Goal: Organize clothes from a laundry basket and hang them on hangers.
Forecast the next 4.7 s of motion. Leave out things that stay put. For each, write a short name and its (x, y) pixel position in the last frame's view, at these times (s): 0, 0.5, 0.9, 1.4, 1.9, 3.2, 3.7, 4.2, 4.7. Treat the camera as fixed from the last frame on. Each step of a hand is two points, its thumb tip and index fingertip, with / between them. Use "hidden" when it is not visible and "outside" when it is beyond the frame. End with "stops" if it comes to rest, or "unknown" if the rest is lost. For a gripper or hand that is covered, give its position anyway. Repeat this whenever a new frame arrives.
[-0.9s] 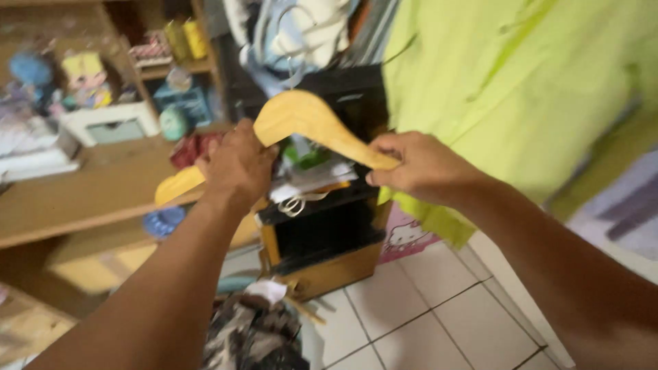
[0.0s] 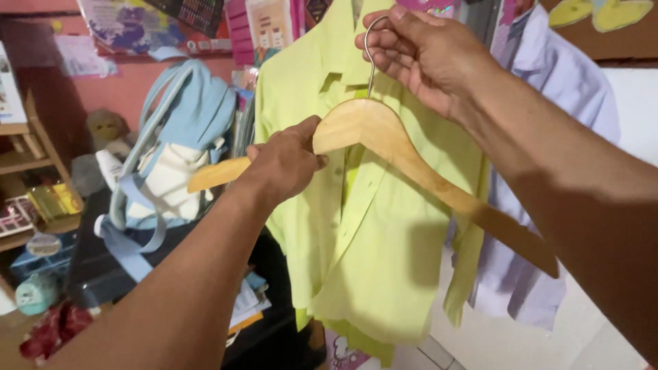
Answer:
wooden clothes hanger: (362, 123) outside outside outside outside hidden hidden hidden hidden
left hand: (324, 161)/(324, 145) (342, 42)/(335, 11) (350, 28)/outside (363, 45)/(361, 11) (373, 65)/(368, 19) outside outside outside outside
right hand: (401, 6)/(375, 23) (420, 45)/(431, 50) (429, 23)/(438, 9) (444, 32)/(457, 15) (462, 48)/(484, 27) outside outside outside outside

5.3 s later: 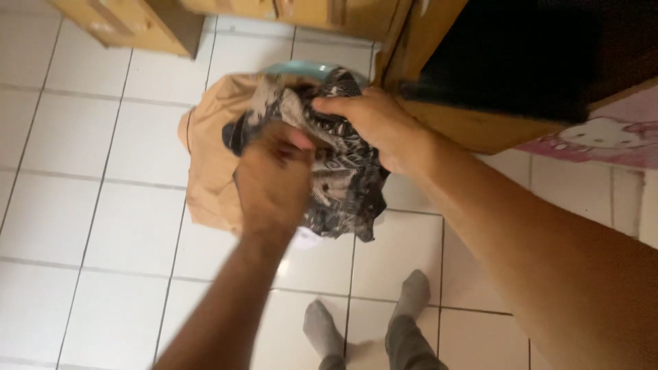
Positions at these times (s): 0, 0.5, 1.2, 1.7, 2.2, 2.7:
black and beige batik shirt: (329, 164) (521, 84) hidden hidden hidden hidden
left hand: (306, 161)/(316, 139) outside unknown
right hand: (319, 101)/(320, 111) outside unknown

